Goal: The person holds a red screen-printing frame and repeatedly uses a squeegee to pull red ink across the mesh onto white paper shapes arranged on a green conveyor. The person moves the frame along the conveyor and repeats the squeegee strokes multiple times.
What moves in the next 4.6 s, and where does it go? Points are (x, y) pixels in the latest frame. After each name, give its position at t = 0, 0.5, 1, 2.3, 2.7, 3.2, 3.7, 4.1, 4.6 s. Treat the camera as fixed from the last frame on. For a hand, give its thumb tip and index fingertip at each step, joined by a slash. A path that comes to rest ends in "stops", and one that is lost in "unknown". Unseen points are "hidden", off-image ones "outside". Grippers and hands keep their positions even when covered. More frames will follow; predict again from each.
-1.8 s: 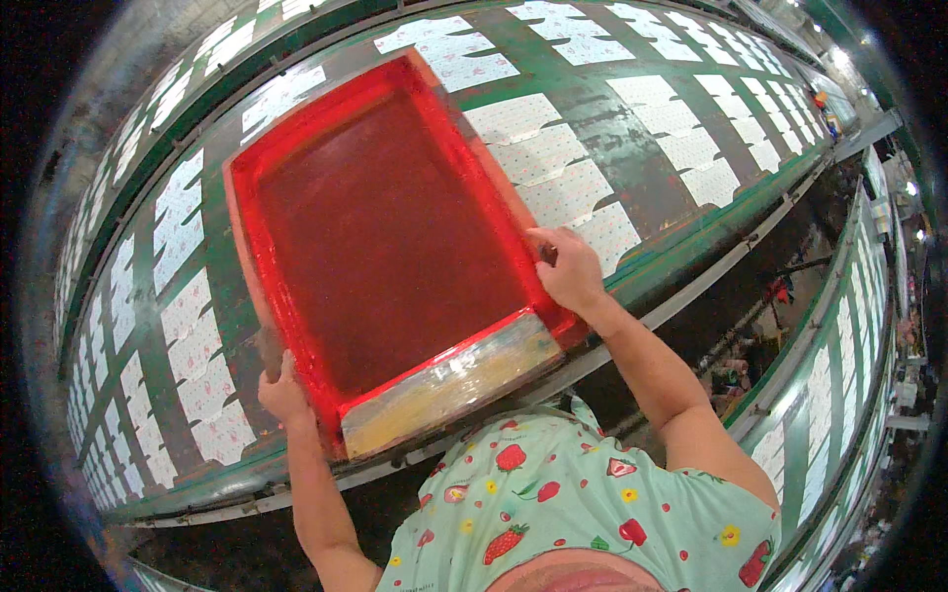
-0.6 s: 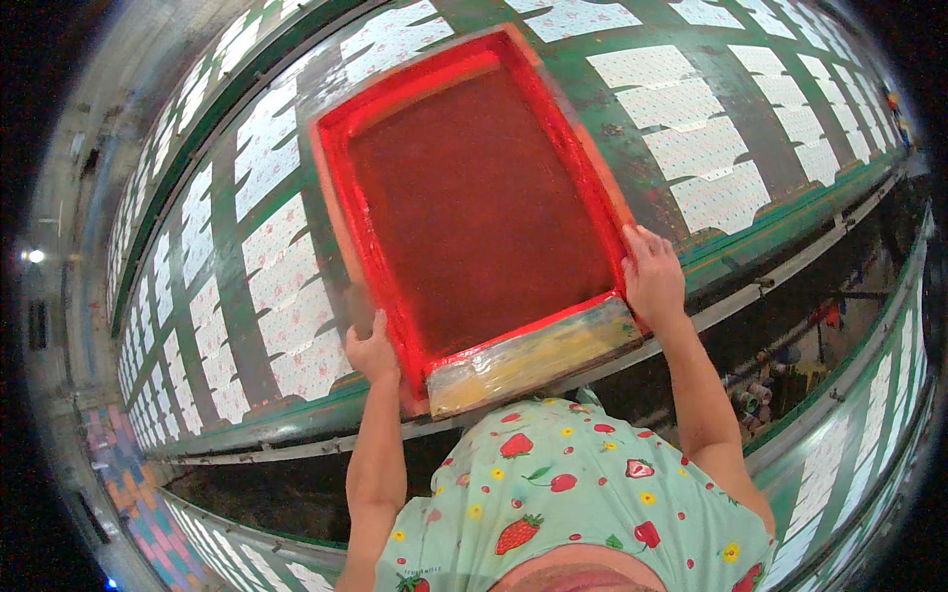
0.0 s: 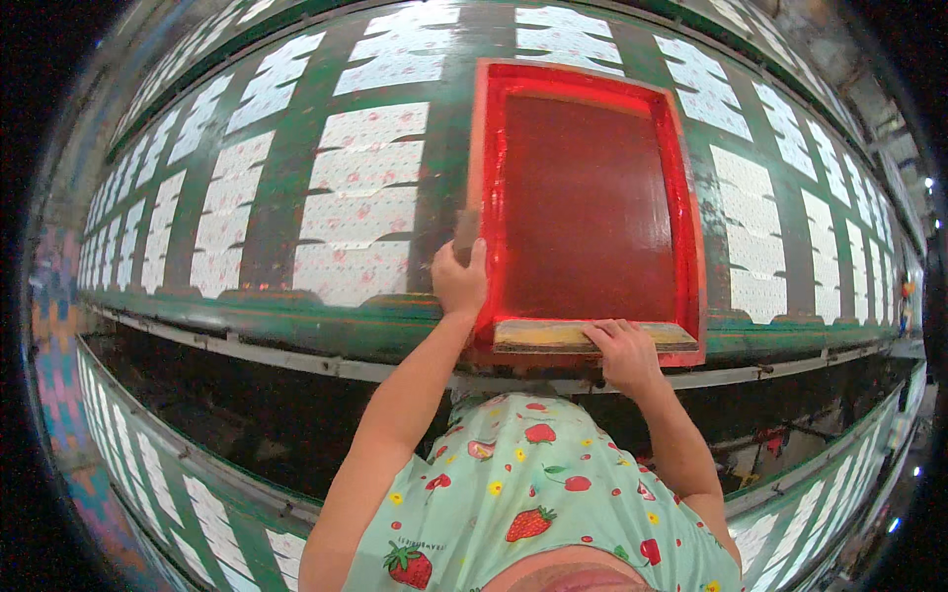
red screen-printing frame: (584, 210) (577, 223) (580, 220) (579, 216) (583, 216) (591, 214) (613, 221) (599, 218) (599, 213)
yellow wooden squeegee: (592, 337) (591, 351) (597, 277) (592, 143) (601, 278) (593, 346) (584, 344) (575, 347) (585, 354)
left hand: (479, 242)/(457, 242) (472, 240)/(456, 228) (464, 246)/(451, 235) (455, 259)/(441, 250) (456, 240)/(444, 233) (476, 240)/(448, 224) (454, 235)/(430, 238) (444, 240)/(424, 245) (450, 246)/(434, 251)
right hand: (608, 351)/(593, 331) (604, 360)/(590, 337) (609, 284)/(589, 264) (596, 139)/(587, 132) (602, 284)/(592, 275) (566, 377)/(579, 337) (684, 353)/(689, 340) (677, 314)/(692, 287) (690, 305)/(695, 282)

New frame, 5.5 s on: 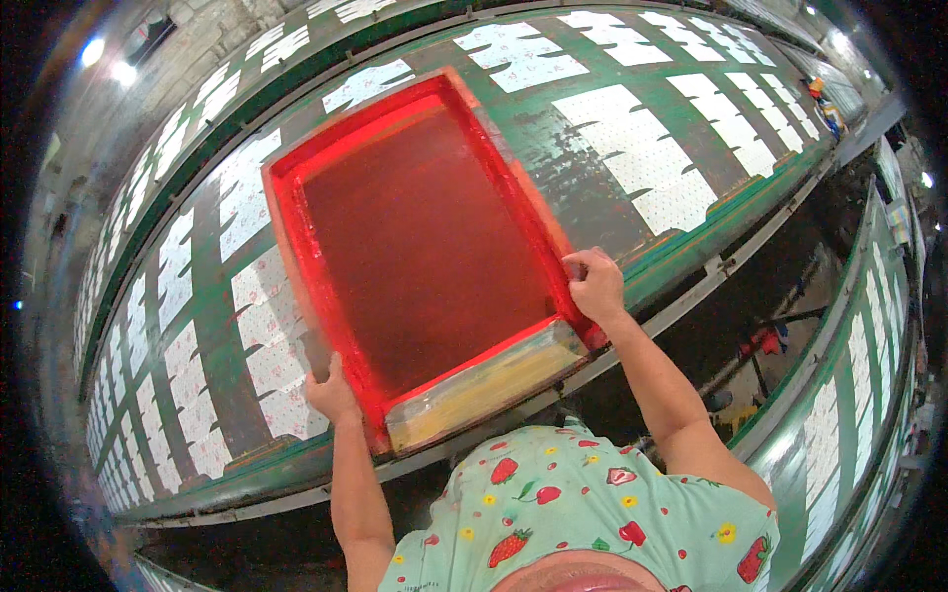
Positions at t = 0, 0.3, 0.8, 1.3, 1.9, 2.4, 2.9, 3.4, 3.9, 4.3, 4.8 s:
red screen-printing frame: (422, 255) (454, 239) (474, 235) (465, 236) (464, 256) (463, 249) (459, 243) (450, 235) (466, 247) (468, 249) (476, 244)
yellow wooden squeegee: (486, 388) (527, 367) (540, 360) (534, 347) (545, 358) (501, 283) (433, 163) (417, 131) (448, 188) (516, 300) (539, 354)
left hand: (333, 354)/(327, 358) (368, 342)/(359, 348) (381, 336)/(374, 344) (396, 324)/(383, 334) (383, 327)/(372, 322) (380, 338)/(368, 331) (383, 347)/(367, 344) (384, 348)/(367, 347) (379, 345)/(366, 341) (376, 333)/(364, 330) (389, 323)/(359, 321)
right hand: (577, 275)/(568, 259) (608, 260)/(600, 246) (611, 262)/(609, 245) (566, 353)/(537, 342) (560, 375)/(533, 352) (512, 280)/(486, 276) (433, 162)/(420, 160) (423, 128)/(408, 127) (455, 187)/(443, 189) (520, 305)/(506, 304) (528, 396)/(521, 356)

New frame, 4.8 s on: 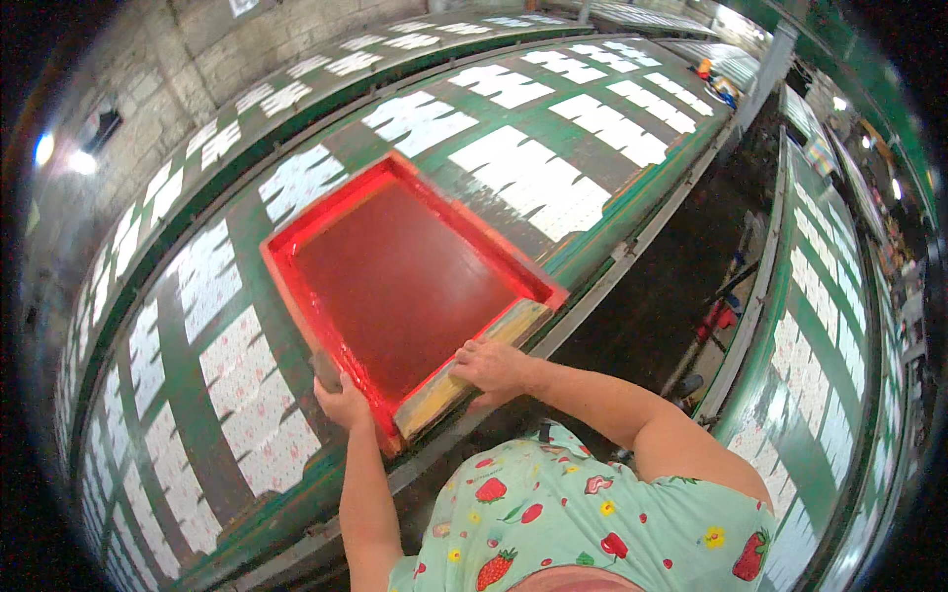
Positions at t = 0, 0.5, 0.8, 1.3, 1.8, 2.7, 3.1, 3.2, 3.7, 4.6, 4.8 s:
red screen-printing frame: (403, 290) (414, 285) (412, 281) (409, 284) (408, 279) (518, 191) (525, 183) (527, 181) (530, 183) stops
yellow wooden squeegee: (474, 367) (461, 373) (465, 374) (471, 380) (477, 376) (591, 264) (599, 257) (599, 254) (607, 244) (614, 239) (606, 233)
left hand: (341, 372)/(316, 375) (330, 377)/(315, 386) (323, 379)/(312, 397) (330, 384)/(322, 399) (332, 384)/(328, 397) (468, 265)/(458, 280) (491, 249)/(479, 266) (496, 243)/(483, 262) (505, 241)/(492, 259) (498, 238)/(475, 250) (499, 242)/(475, 252)
right hand: (474, 407)/(459, 373) (535, 332)/(530, 316) (556, 297)/(550, 283) (517, 284)/(510, 258) (519, 263)/(506, 241) (610, 187)/(599, 170) (616, 181)/(606, 167) (615, 181)/(605, 166) (641, 237)/(623, 225) (624, 242)/(605, 234) (615, 234)/(596, 227)

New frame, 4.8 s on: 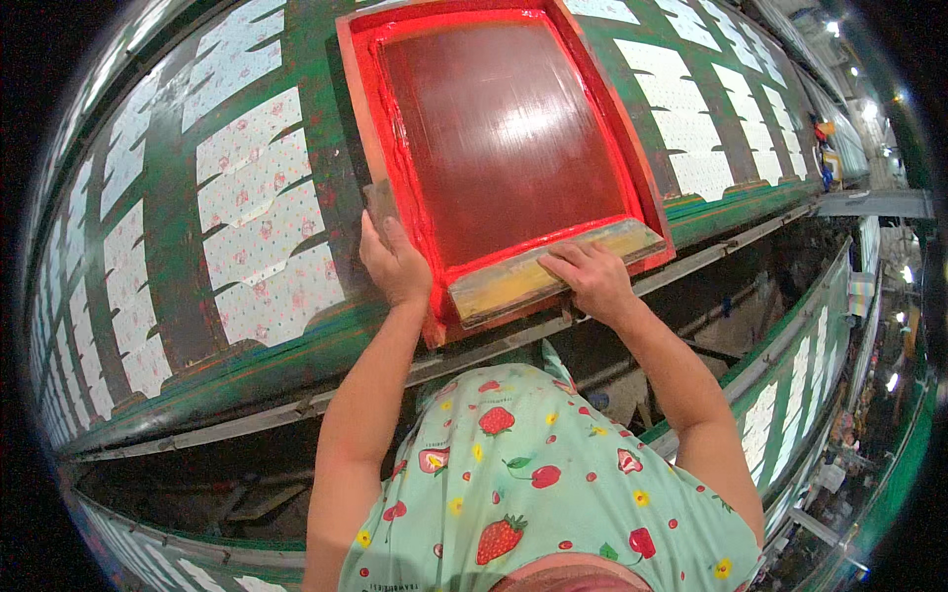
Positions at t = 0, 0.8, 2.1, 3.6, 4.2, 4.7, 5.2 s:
red screen-printing frame: (498, 151) (491, 136) (503, 155) (513, 141) (550, 128) (654, 118) (684, 122)
yellow wooden squeegee: (555, 271) (472, 40) (556, 234) (547, 286) (582, 271) (683, 236) (710, 230)
left hand: (389, 219)/(364, 211) (387, 239)/(358, 233) (382, 214)/(358, 210) (369, 227)/(352, 236) (384, 211)/(374, 217) (559, 163)/(543, 166) (613, 165)/(600, 169)
right hand: (570, 277)/(547, 256) (473, 40)/(457, 36) (561, 237)/(545, 229) (628, 205)/(637, 173) (665, 181)/(662, 155) (723, 177)/(722, 156) (740, 178)/(740, 159)

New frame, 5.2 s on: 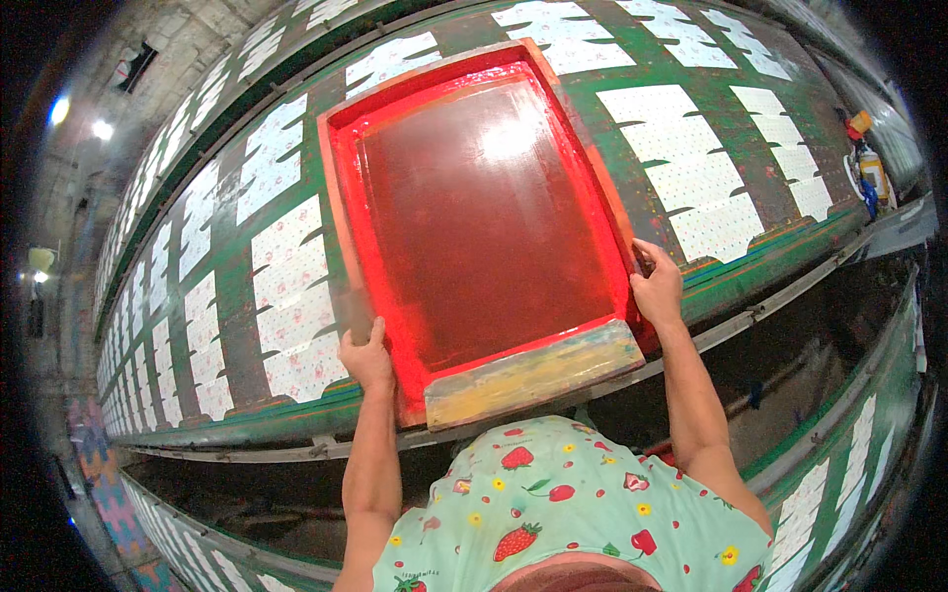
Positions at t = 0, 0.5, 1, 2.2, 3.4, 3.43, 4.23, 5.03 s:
yellow wooden squeegee: (535, 376) (529, 376) (531, 351) (484, 206) (481, 186) (483, 191) (534, 369) (527, 367)
left hand: (378, 318)/(369, 324) (392, 313)/(379, 319) (378, 285)/(375, 286) (371, 279)/(366, 262) (361, 287)/(363, 269) (362, 284)/(363, 267) (363, 266)/(362, 256) (336, 289)/(334, 284)
right hand: (638, 272)/(636, 240) (588, 367)/(578, 342) (544, 356)/(524, 343) (486, 208)/(470, 202) (483, 179)/(477, 175) (489, 192)/(482, 187) (522, 402)/(517, 364) (650, 293)/(650, 272)

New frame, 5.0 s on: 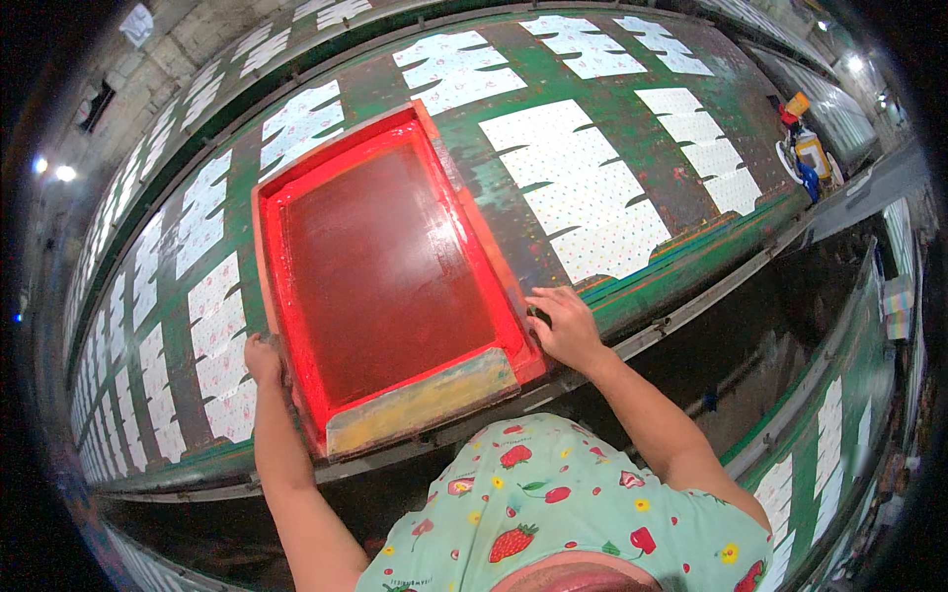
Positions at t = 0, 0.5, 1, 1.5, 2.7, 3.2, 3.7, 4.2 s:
red screen-printing frame: (385, 281) (390, 279) (395, 264) (496, 204) (559, 205) (572, 188) (579, 194) (572, 198)
yellow wooden squeegee: (424, 403) (433, 414) (433, 410) (551, 347) (649, 297) (640, 279) (645, 293) (578, 169)
left hand: (258, 338)/(258, 333) (264, 347)/(271, 356) (257, 337)/(268, 350) (328, 289)/(345, 298) (434, 252)/(438, 267) (465, 240)/(451, 239) (468, 246)/(469, 239) (458, 256)/(459, 251)
right hand: (533, 321)/(530, 300) (517, 305)/(515, 268) (519, 279)/(508, 252) (633, 232)/(627, 213) (682, 315)/(672, 294) (657, 289)/(635, 275) (653, 304)/(636, 283) (586, 168)/(568, 164)

